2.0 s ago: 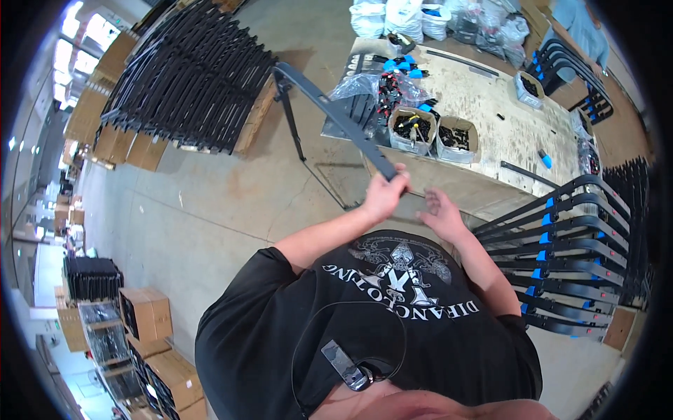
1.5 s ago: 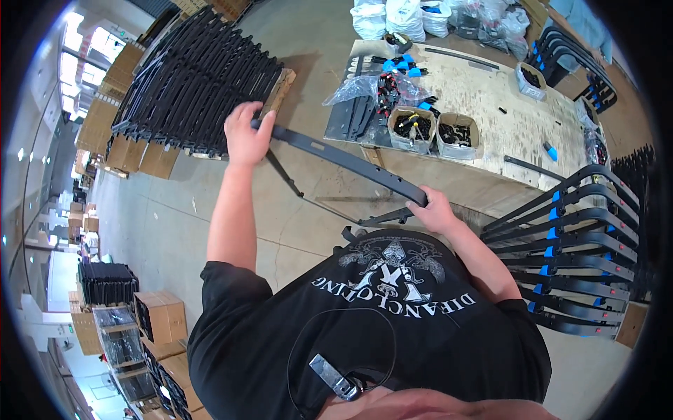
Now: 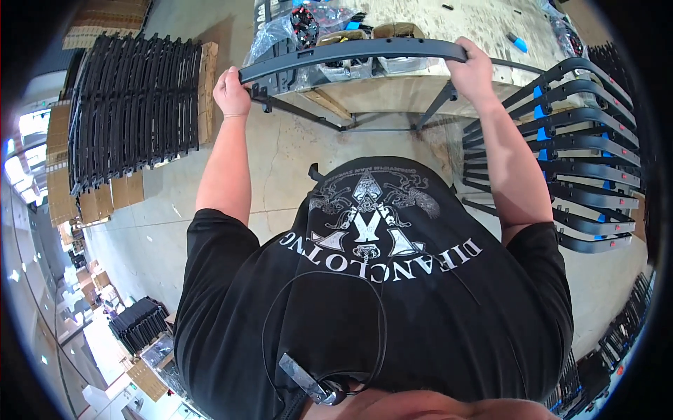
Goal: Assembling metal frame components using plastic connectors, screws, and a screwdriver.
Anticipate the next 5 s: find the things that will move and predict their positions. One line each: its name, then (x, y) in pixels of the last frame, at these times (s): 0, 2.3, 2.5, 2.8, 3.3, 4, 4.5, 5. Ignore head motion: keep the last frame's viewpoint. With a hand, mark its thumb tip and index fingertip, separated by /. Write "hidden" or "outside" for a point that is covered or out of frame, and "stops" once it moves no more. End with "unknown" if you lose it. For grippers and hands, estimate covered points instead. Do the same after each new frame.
black U-shaped metal frame: (352, 49) (333, 32) (334, 31) (334, 31) (323, 22) stops
left hand: (234, 68)/(243, 76) (243, 53)/(248, 61) (241, 52)/(247, 63) (237, 55)/(246, 64) (268, 73)/(263, 70) (346, 64)/(345, 65) (341, 67)/(341, 64) (332, 4)/(331, 1)
right hand: (448, 55)/(450, 49) (405, 50)/(406, 50) (399, 46)/(395, 48) outside/(361, 7) outside outside outside outside

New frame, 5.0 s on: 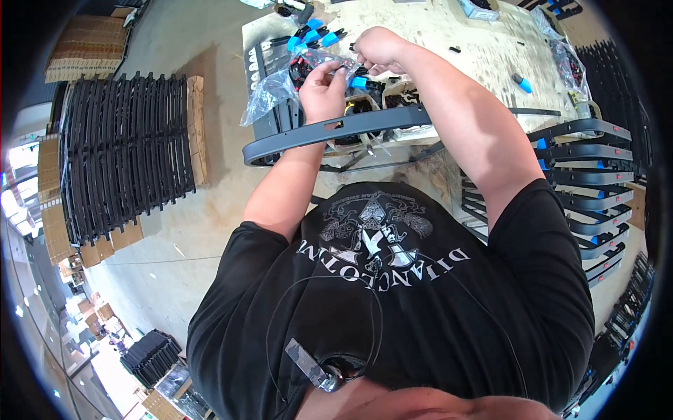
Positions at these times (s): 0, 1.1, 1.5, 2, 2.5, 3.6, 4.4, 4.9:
blue and black plastic connector: hidden hidden hidden hidden hidden (286, 179) (403, 178) (448, 175)
blue and black plastic connector: hidden hidden hidden hidden hidden (310, 195) (391, 167) (431, 179)
small black screws: (353, 46) (355, 44) (352, 40) hidden hidden hidden (514, 160) (467, 186)
left hand: (344, 71)/(341, 65) (333, 126)/(329, 129) (341, 161)/(332, 152) (279, 44)/(285, 43) (308, 51)/(301, 35) (312, 200)/(314, 160) (402, 174)/(406, 151) (453, 170)/(449, 163)
right hand: (353, 50)/(352, 56) (358, 48)/(353, 45) (359, 43)/(356, 42) (354, 32)/(361, 40) (363, 41)/(367, 49) (349, 31)/(354, 33) (521, 135)/(510, 138) (468, 166)/(462, 173)

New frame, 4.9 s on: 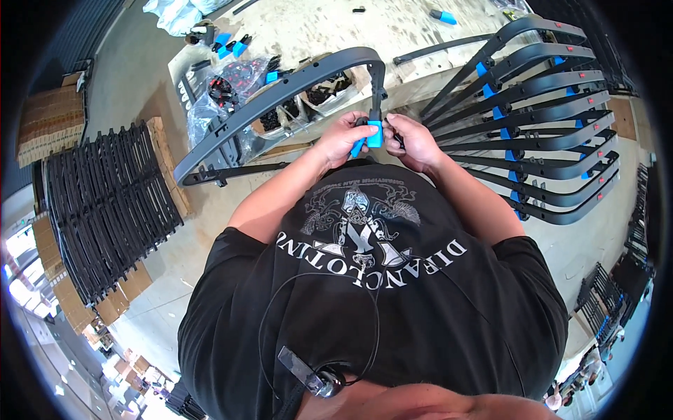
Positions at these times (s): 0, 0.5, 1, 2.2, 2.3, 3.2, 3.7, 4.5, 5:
blue and black plastic connector: (374, 133) (382, 143) (387, 119) (389, 124) (388, 122) (383, 110) (383, 97) stops
blue and black plastic connector: (357, 144) (367, 147) (374, 122) (374, 128) (374, 127) (368, 121) hidden hidden (369, 122)
small black screws: (397, 138) (403, 140) (407, 98) (403, 94) (402, 93) (402, 107) (402, 116) hidden hidden
left hand: (375, 126)/(374, 121) (383, 137)/(384, 131) (393, 117)/(386, 114) (392, 124)/(384, 117) (392, 123)/(384, 116) (385, 114)/(376, 109) (394, 128)/(390, 116) (385, 117)/(379, 113) (367, 97)/(373, 104)
right hand: (392, 116)/(387, 126) (393, 121)/(391, 128) (400, 88)/(398, 89) (397, 86)/(392, 87) (398, 85)/(393, 87) (384, 88)/(393, 103) (395, 78)/(376, 112) (391, 95)/(386, 110) (387, 96)/(392, 95)

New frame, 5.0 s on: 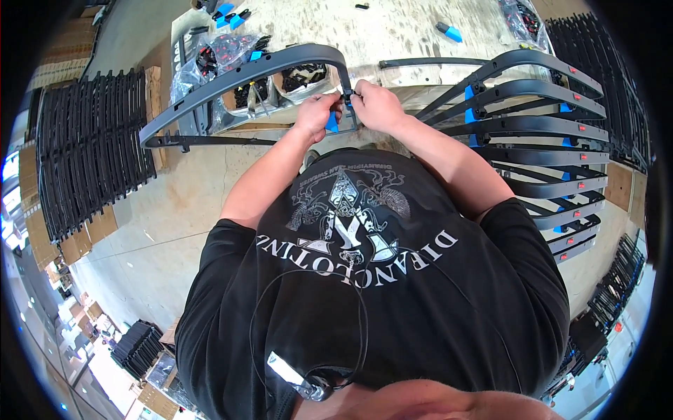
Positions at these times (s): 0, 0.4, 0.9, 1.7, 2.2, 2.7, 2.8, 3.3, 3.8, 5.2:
blue and black plastic connector: (332, 120) (332, 120) (323, 100) (324, 120) hidden hidden hidden hidden (175, 179) (189, 159)
small black screws: hidden hidden hidden hidden hidden (321, 134) (303, 138) (221, 171) hidden hidden
left hand: (337, 94)/(341, 103) (338, 94)/(340, 103) (341, 102)/(338, 98) (332, 90)/(336, 98) (340, 97)/(340, 108) (325, 143)/(322, 132) (309, 147)/(306, 134) (220, 182)/(221, 175) (182, 156)/(185, 159) (186, 141)/(189, 147)
right hand: (355, 98)/(362, 97) (355, 98)/(363, 97) (354, 99)/(362, 97) (354, 98)/(362, 96) (353, 99)/(362, 95) (305, 100)/(303, 124) (285, 107)/(284, 128) (204, 148)/(208, 158) (189, 186)/(195, 180) (197, 157)/(203, 145)

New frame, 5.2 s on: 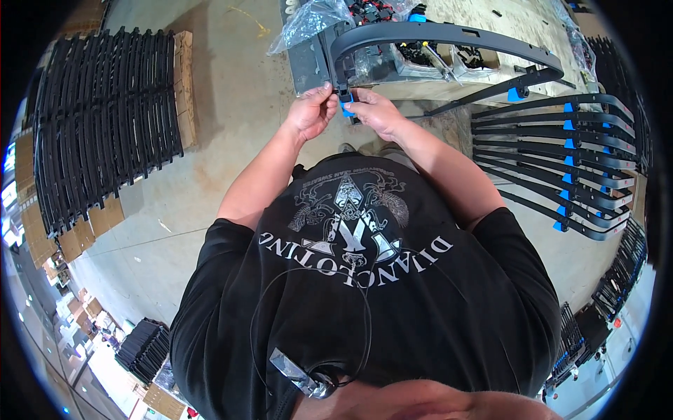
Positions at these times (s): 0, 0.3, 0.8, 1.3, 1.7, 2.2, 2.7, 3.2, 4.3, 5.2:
flat dark metal bar: hidden hidden hidden hidden hidden hidden hidden (385, 109) (269, 125) (331, 108)
left hand: (327, 83)/(331, 92) (333, 85)/(334, 96) (333, 94)/(331, 96) (331, 88)/(333, 99) (324, 84)/(328, 91) (328, 86)/(330, 98) (326, 87)/(329, 99) (347, 123)/(346, 134) (297, 116)/(297, 123) (345, 134)/(343, 138)
right hand: (345, 106)/(343, 95) (347, 104)/(344, 102) (347, 102)/(344, 97) (344, 109)/(345, 91) (347, 107)/(345, 99) (345, 109)/(344, 97) (342, 67)/(352, 66) (392, 133)/(389, 132) (441, 0)/(447, 1) (439, 5)/(447, 6)

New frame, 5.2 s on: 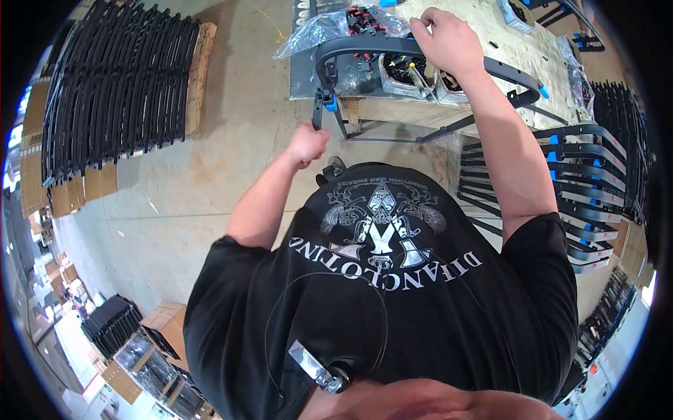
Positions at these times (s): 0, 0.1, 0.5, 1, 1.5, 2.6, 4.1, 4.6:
flat dark metal bar: (318, 111) (298, 111) (307, 109) (299, 114) (307, 107) (303, 97) (305, 65) (305, 65)
left hand: (325, 136)/(323, 139) (313, 127)/(310, 131) (319, 129)/(317, 129) (315, 126)/(310, 127) (323, 116)/(320, 119) (313, 105)/(304, 112) (340, 126)/(342, 113) (341, 123)/(336, 113)

